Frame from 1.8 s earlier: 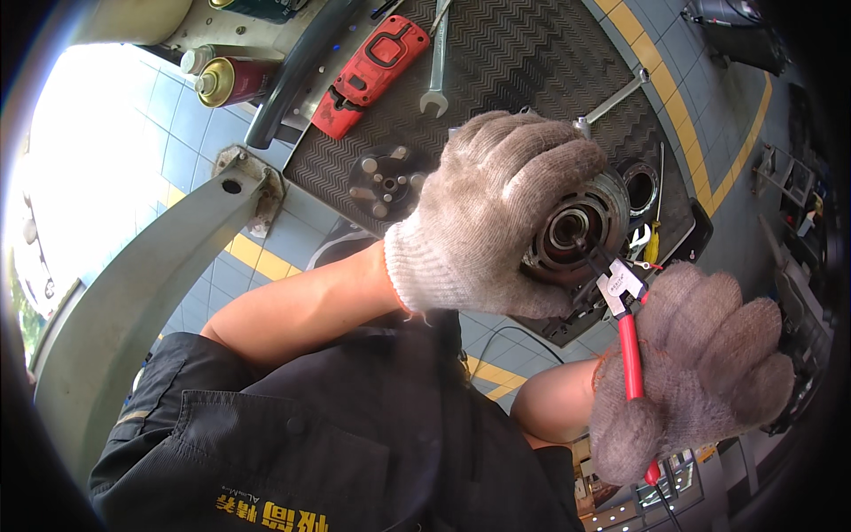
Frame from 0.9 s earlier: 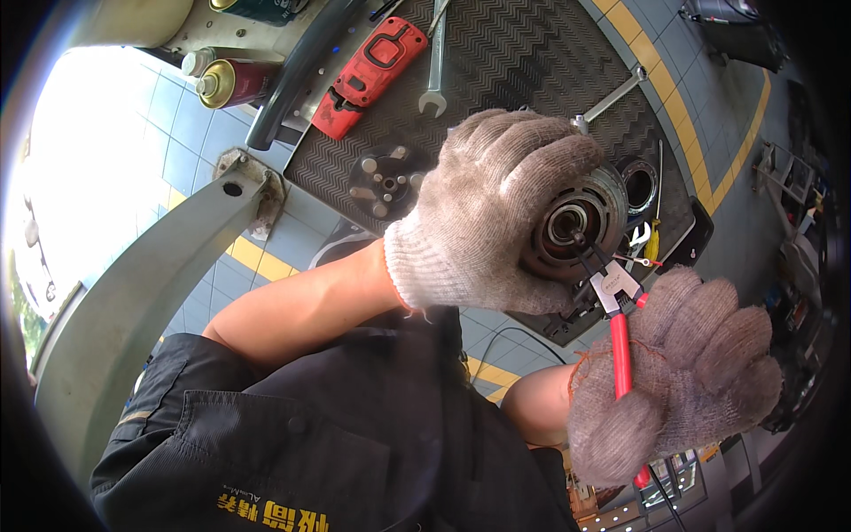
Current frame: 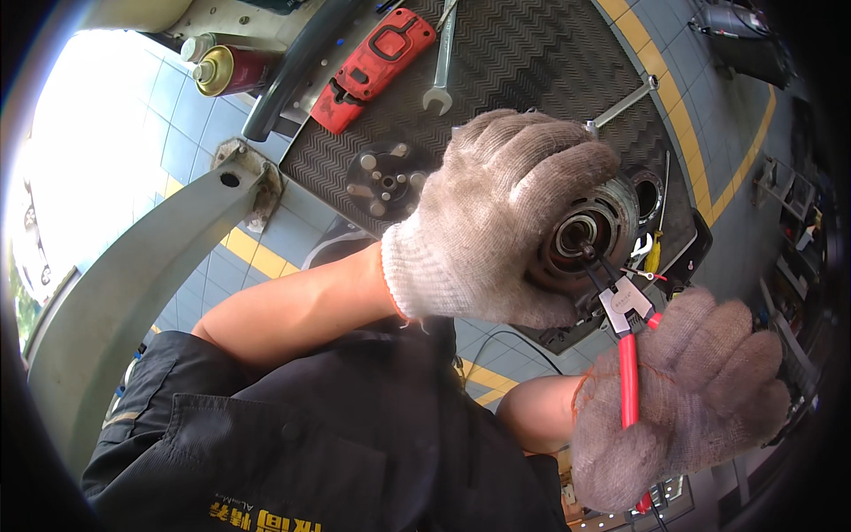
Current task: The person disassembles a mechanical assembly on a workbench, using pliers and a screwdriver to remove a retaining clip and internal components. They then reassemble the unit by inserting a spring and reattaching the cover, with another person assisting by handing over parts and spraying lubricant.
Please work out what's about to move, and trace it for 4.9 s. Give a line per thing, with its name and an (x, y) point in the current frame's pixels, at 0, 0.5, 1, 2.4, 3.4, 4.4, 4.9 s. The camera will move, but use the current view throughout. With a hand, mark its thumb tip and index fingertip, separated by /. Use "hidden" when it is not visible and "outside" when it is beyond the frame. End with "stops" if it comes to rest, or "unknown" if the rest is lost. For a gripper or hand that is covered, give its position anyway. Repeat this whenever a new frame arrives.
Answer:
right hand: (652, 344)/(680, 355) (653, 350)/(682, 338) (659, 444)/(689, 399) (593, 457)/(696, 446) (637, 445)/(694, 417) (645, 473)/(721, 376) (614, 509)/(730, 376)

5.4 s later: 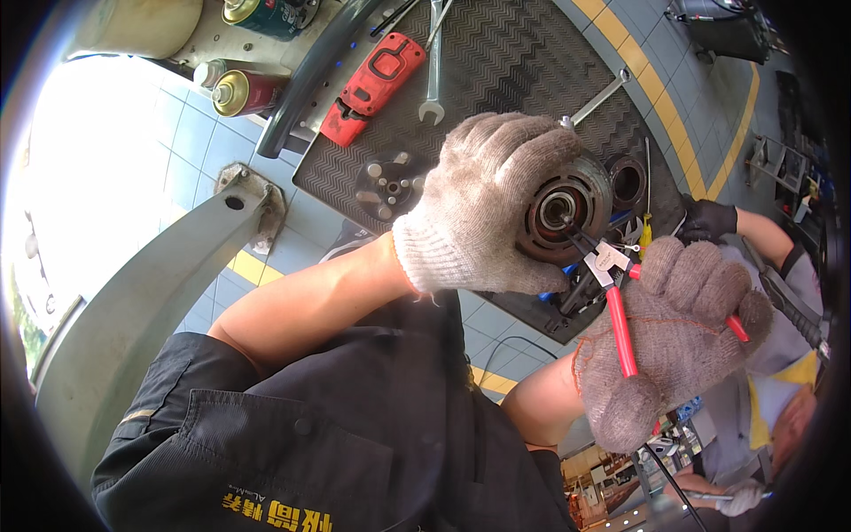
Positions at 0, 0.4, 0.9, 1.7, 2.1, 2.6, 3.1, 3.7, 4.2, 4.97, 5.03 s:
red-handled snap ring pliers: (617, 287) (608, 290) (616, 281) (680, 344) (632, 322) (661, 320) (611, 314) (597, 310) (612, 311) (665, 227) (663, 226)
metal compressor with black pulley: (557, 210) (558, 210) (558, 210) (553, 208) (552, 202) (547, 198) (542, 185) (537, 181) (533, 181) (538, 190) (536, 191)
left hand: (549, 261)/(574, 136) (552, 263)/(574, 138) (550, 260)/(575, 135) (540, 250)/(570, 137) (520, 199)/(545, 173) (509, 183)/(539, 156) (519, 175)/(535, 152) (517, 161)/(531, 141) (512, 165)/(525, 146) (491, 170)/(511, 129) (472, 169)/(491, 122)
right hand: (584, 389)/(699, 309) (558, 423)/(682, 327) (642, 354)/(683, 322) (749, 408)/(750, 348) (653, 274)/(648, 271) (681, 282)/(673, 284) (625, 310)/(612, 298) (611, 307)/(587, 294) (626, 305)/(603, 297) (663, 214)/(646, 212) (658, 212)/(643, 210)

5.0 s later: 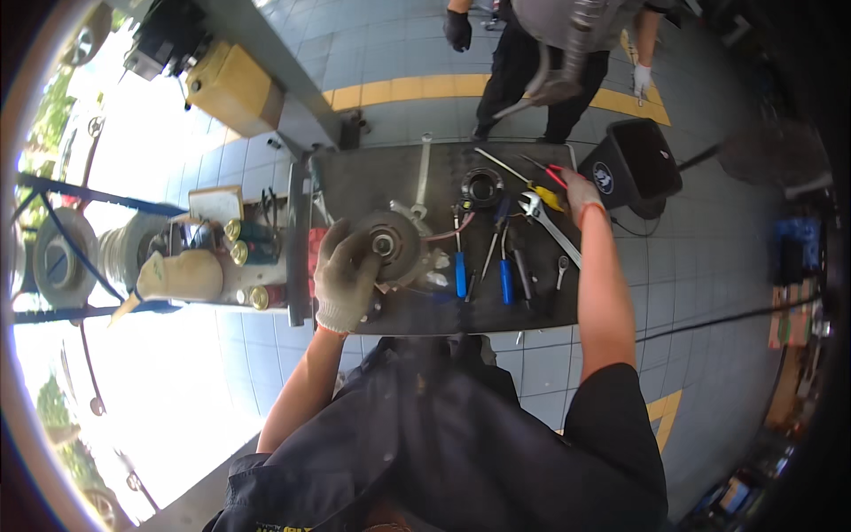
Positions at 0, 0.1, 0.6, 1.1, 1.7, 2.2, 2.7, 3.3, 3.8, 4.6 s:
screwdriver with blue and clear handle: (499, 226) (499, 226) (499, 226) (499, 226) (526, 242) (361, 242) (352, 225) (344, 234) (405, 215) (269, 255)
metal compressor with black pulley: (384, 246) (385, 247) (388, 248) (388, 248) (388, 248) (406, 240) (394, 236) (400, 247) (400, 247) (404, 234)
left hand: (371, 257)/(363, 233) (363, 263)/(352, 238) (319, 318)/(304, 297) (327, 324)/(311, 305) (321, 321)/(303, 297) (416, 264)/(371, 203) (422, 263)/(381, 222) (464, 257)/(410, 214) (480, 211)/(464, 203) (419, 246)/(350, 210)
right hand: (565, 165)/(559, 178) (560, 169)/(558, 180) (561, 194)/(562, 186) (518, 207)/(538, 196) (546, 217)/(550, 213) (469, 206)/(490, 172) (443, 193)/(451, 164) (453, 184)/(461, 155) (430, 80)/(438, 33) (382, 182)/(371, 169)

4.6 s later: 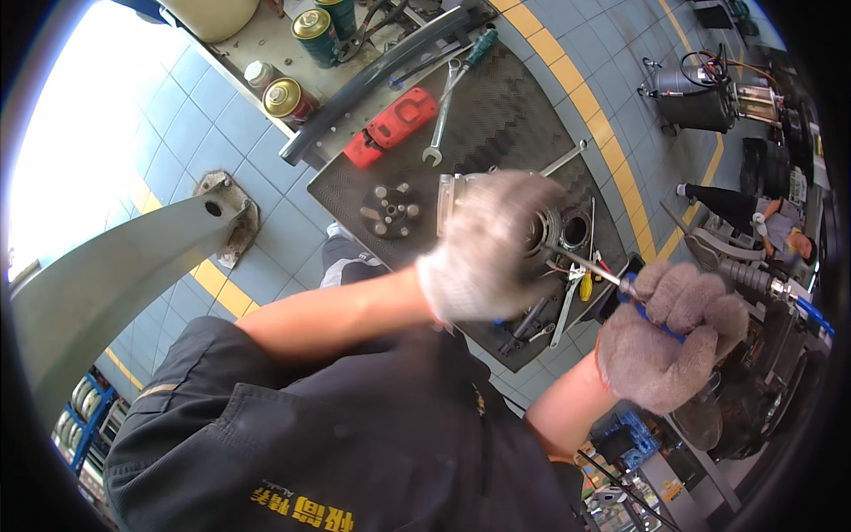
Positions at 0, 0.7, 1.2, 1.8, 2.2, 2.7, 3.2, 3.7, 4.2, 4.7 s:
screwdriver with blue and clear handle: (630, 291) (595, 255) (603, 237) (596, 236) (609, 269) (585, 273) (586, 285) (586, 294) (570, 305) (609, 367)
metal compressor with black pulley: (529, 226) (520, 225) (483, 202) (483, 202) (517, 224) (513, 220) (499, 211) stops
left hand: (551, 272)/(564, 190) (533, 255)/(532, 170) (612, 262)/(623, 237) (610, 261)/(609, 242) (495, 258)/(519, 168) (483, 257)/(503, 170) (600, 308)/(629, 269) (586, 293)/(583, 277) (575, 308)/(579, 285) (502, 294)/(531, 199)
right hand: (701, 342)/(702, 313) (640, 285)/(648, 266) (652, 254)/(625, 211) (646, 200)/(636, 178) (671, 274)/(680, 259) (625, 301)/(638, 281) (608, 317)/(589, 274) (645, 353)/(685, 248) (618, 307)/(610, 293) (621, 453)/(618, 425)

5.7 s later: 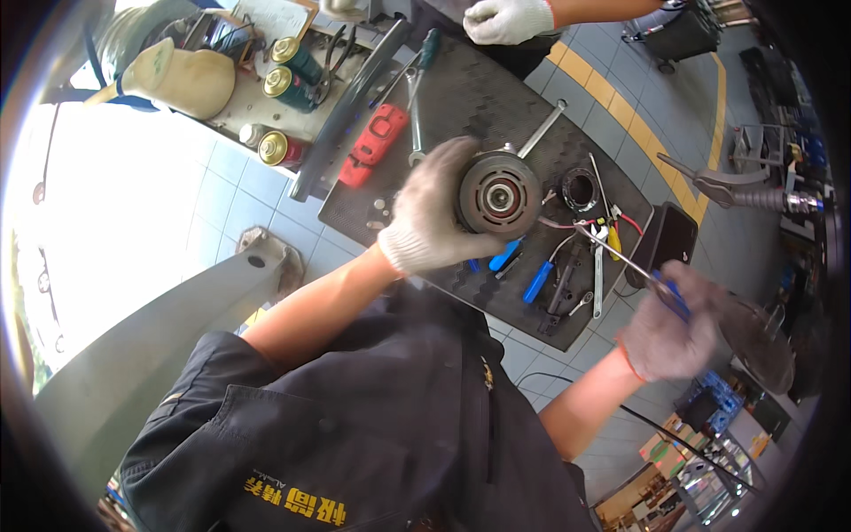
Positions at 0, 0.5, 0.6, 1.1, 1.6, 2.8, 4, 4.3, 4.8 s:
screwdriver with blue and clear handle: (658, 285) (593, 293) (585, 288) (617, 324) (568, 275) (547, 233) (588, 206) (586, 199) (640, 258)
left hand: (491, 232)/(471, 147) (349, 217)/(337, 185) (355, 200)/(341, 168) (379, 178)/(355, 138) (379, 179)/(357, 143) stops
right hand: (694, 314)/(694, 303) (616, 305)/(605, 294) (606, 297)/(596, 284) (630, 348)/(632, 331) (617, 301)/(637, 292) (626, 242)/(649, 250) (676, 198)/(667, 231) (673, 187)/(664, 220) (719, 267)/(698, 268)

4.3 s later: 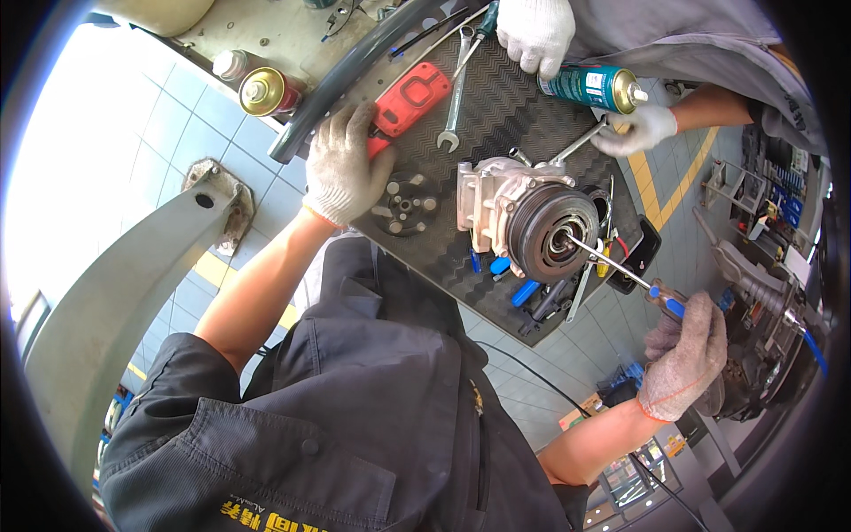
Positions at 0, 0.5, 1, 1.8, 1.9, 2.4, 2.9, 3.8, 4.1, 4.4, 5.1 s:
screwdriver with blue and clear handle: (661, 295) (671, 346) (565, 328) (531, 265) stops
left hand: (387, 153)/(371, 105) (387, 153)/(371, 106) (360, 214)/(362, 169) (272, 204)/(271, 164) (272, 205)/(273, 165) (271, 198)/(272, 158) (297, 199)/(296, 156) (448, 215)/(465, 164) (378, 222)/(377, 198) (376, 210)/(370, 195) (385, 209)/(379, 196)
right hand: (711, 289)/(685, 298) (712, 353)/(690, 338) (572, 333)/(561, 321) (406, 328)/(406, 325) (387, 328)/(387, 325) (384, 319)/(382, 316) (396, 302)/(393, 299) (411, 283)/(408, 280) (424, 290)/(420, 287) (434, 298)/(429, 296) (443, 311)/(437, 309)

